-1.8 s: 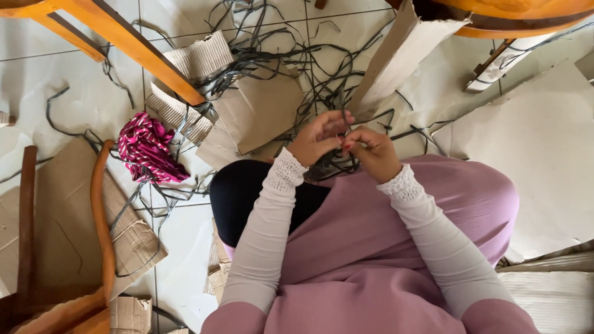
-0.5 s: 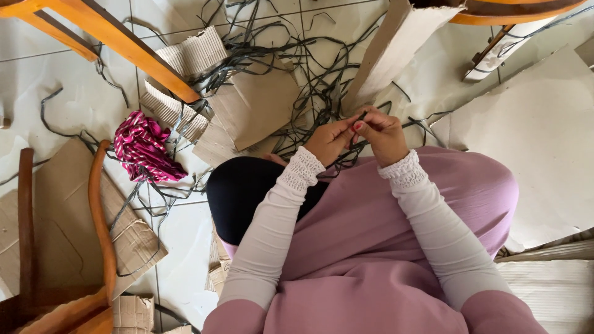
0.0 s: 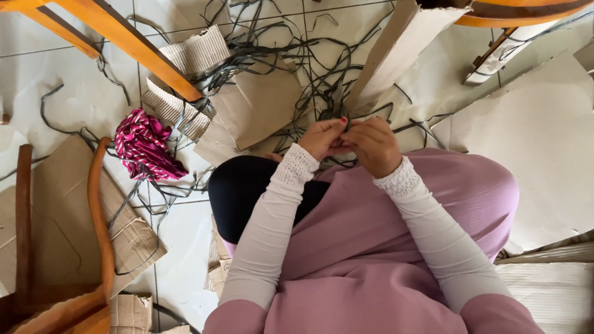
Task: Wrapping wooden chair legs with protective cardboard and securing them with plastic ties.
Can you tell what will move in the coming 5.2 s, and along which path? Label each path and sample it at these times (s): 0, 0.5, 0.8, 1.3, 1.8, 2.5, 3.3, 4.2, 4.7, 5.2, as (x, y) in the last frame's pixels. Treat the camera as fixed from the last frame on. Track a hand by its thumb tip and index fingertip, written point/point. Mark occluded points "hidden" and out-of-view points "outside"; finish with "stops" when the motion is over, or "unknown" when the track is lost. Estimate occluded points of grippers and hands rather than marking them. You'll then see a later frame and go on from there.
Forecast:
long black plastic tie: (345, 132) (336, 140) (337, 138) (354, 134) (358, 133) (353, 126) (353, 124) (345, 129) (336, 124) (346, 129)
left hand: (348, 117)/(353, 130) (342, 146)/(338, 150) (336, 146)/(334, 147) (353, 128)/(357, 124) (359, 128)/(360, 123) (349, 123)/(350, 116) (361, 121)/(359, 112) (346, 113)/(339, 117) (327, 102)/(322, 111) (350, 112)/(351, 115)
right hand: (341, 136)/(338, 136) (330, 158)/(333, 156) (337, 144)/(337, 145) (360, 121)/(365, 119) (359, 122)/(358, 118) (352, 122)/(357, 116) (363, 125)/(362, 117) (353, 124)/(350, 116) (349, 130)/(345, 132) (351, 122)/(343, 130)

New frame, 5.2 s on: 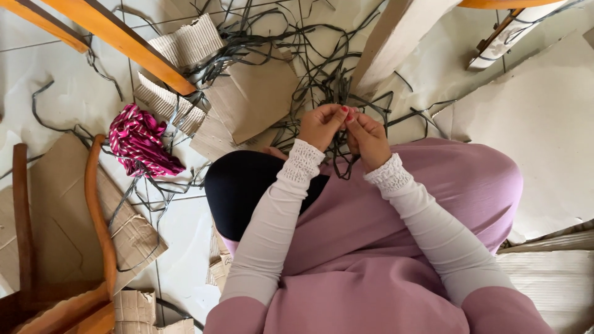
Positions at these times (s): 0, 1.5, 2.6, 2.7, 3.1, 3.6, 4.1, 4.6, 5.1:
black-handled scissors: (339, 93) (338, 108) (334, 146) (333, 145) (335, 135) (336, 139) (348, 122) (332, 106) (332, 106)
long black plastic tie: (345, 122) (320, 138) (319, 129) (319, 130) (315, 127) (317, 130) (314, 122) (332, 122) (387, 113)
left hand: (350, 105)/(351, 107) (317, 130)/(320, 127) (319, 110)/(320, 107) (319, 110)/(319, 107) (313, 101)/(315, 100) (318, 108)/(318, 108) (313, 100)/(318, 97) (331, 117)/(331, 99) (328, 121)/(330, 137)
right hand: (351, 115)/(342, 124) (329, 130)/(347, 130) (336, 178)/(337, 168) (337, 174)/(337, 168) (336, 150)/(349, 168) (350, 150)/(345, 174) (340, 124)/(345, 157) (340, 127)/(347, 100) (452, 91)/(452, 91)

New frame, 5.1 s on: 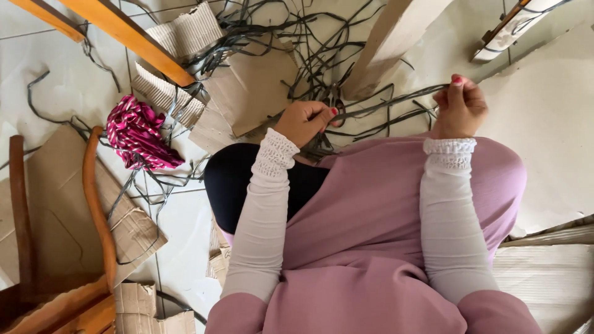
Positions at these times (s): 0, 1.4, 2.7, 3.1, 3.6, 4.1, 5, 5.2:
long black plastic tie: (390, 102) (435, 105) (385, 133) (433, 98) (398, 101) (377, 138) (422, 104) (414, 108)
left hand: (330, 110)/(331, 126) (352, 113)/(349, 129) (344, 113)/(345, 123) (347, 120)/(344, 133) (344, 113)/(344, 126) (340, 109)/(339, 122) (361, 128)/(354, 127) (415, 141)/(398, 119)
right hand: (457, 80)/(457, 80) (424, 108)/(407, 121) (372, 155)/(362, 117) (441, 94)/(432, 117) (393, 108)/(397, 105) (362, 157)/(359, 130) (407, 117)/(400, 112) (409, 126)/(416, 108)

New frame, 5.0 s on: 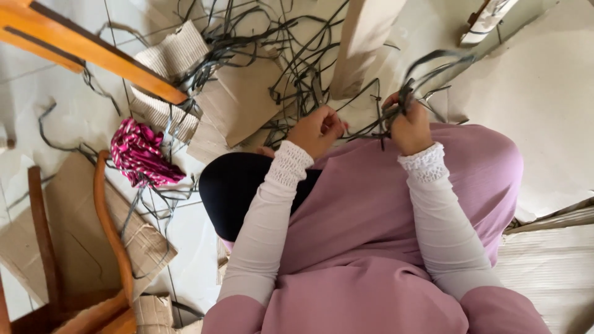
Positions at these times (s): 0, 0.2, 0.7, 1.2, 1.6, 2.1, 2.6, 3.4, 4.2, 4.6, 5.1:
long black plastic tie: (407, 96) (401, 100) (514, 123) (526, 216) stops
knotted black plastic tie: hidden hidden hidden hidden hidden hidden hidden (297, 136) (281, 113) (312, 108) (337, 122)
left hand: (344, 127)/(338, 126) (396, 135)/(380, 115) (514, 125)/(516, 122) (561, 196)/(546, 162) (516, 176)/(535, 146) (331, 138)/(340, 123) (276, 112)/(277, 103) (283, 135)/(287, 142) (271, 108)/(292, 93) (300, 96)/(304, 79) (341, 135)/(341, 124)
right hand: (393, 111)/(385, 106) (395, 120)/(400, 100) (504, 142)/(526, 114) (531, 196)/(576, 194) (505, 181)/(526, 156) (381, 156)/(373, 135) (332, 128)/(330, 125) (297, 110)/(294, 103) (289, 117)/(276, 121) (325, 120)/(328, 100) (319, 144)/(320, 129)

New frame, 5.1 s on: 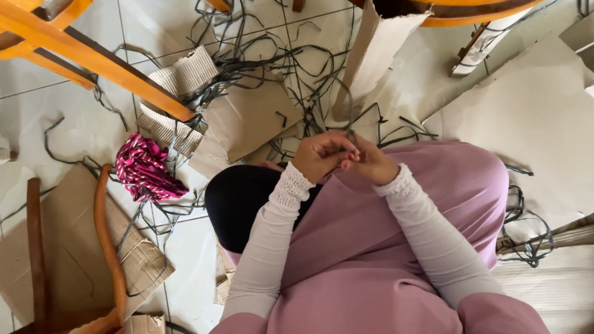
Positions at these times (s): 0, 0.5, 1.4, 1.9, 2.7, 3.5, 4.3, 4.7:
knotted black plastic tie: (352, 141) (354, 119) (337, 138) (336, 138) (334, 171) stops
left hand: (356, 153)/(357, 143) (336, 131)/(344, 129) (339, 127)/(344, 124) (342, 126)/(345, 123) (338, 122)/(343, 115) (309, 112)/(315, 103) (298, 113)/(303, 96) (313, 117)/(315, 96)
right hand: (333, 161)/(334, 148) (345, 143)/(349, 152) (337, 143)/(335, 150) (333, 145)/(331, 134) (324, 147)/(323, 143) (327, 159)/(330, 167) (331, 169)/(331, 178) (343, 132)/(336, 125)

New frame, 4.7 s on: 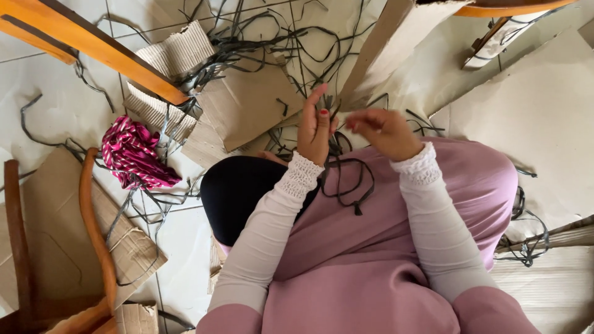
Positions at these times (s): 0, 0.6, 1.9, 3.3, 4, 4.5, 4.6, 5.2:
knotted black plastic tie: (343, 172) (351, 167) (351, 169) (351, 180) (352, 170) (358, 169) stops
left hand: (321, 110)/(324, 87) (342, 115)/(345, 89) (346, 122)/(350, 93) (343, 138)/(344, 140) (338, 135)/(342, 130) (349, 124)/(353, 117) (351, 125)/(356, 119) (355, 127)/(356, 124)
right hand: (351, 127)/(345, 119) (348, 110)/(352, 103) (354, 127)/(353, 118) (342, 148)/(345, 149) (346, 138)/(344, 140) (360, 120)/(361, 126) (364, 117)/(362, 125) (355, 117)/(352, 123)

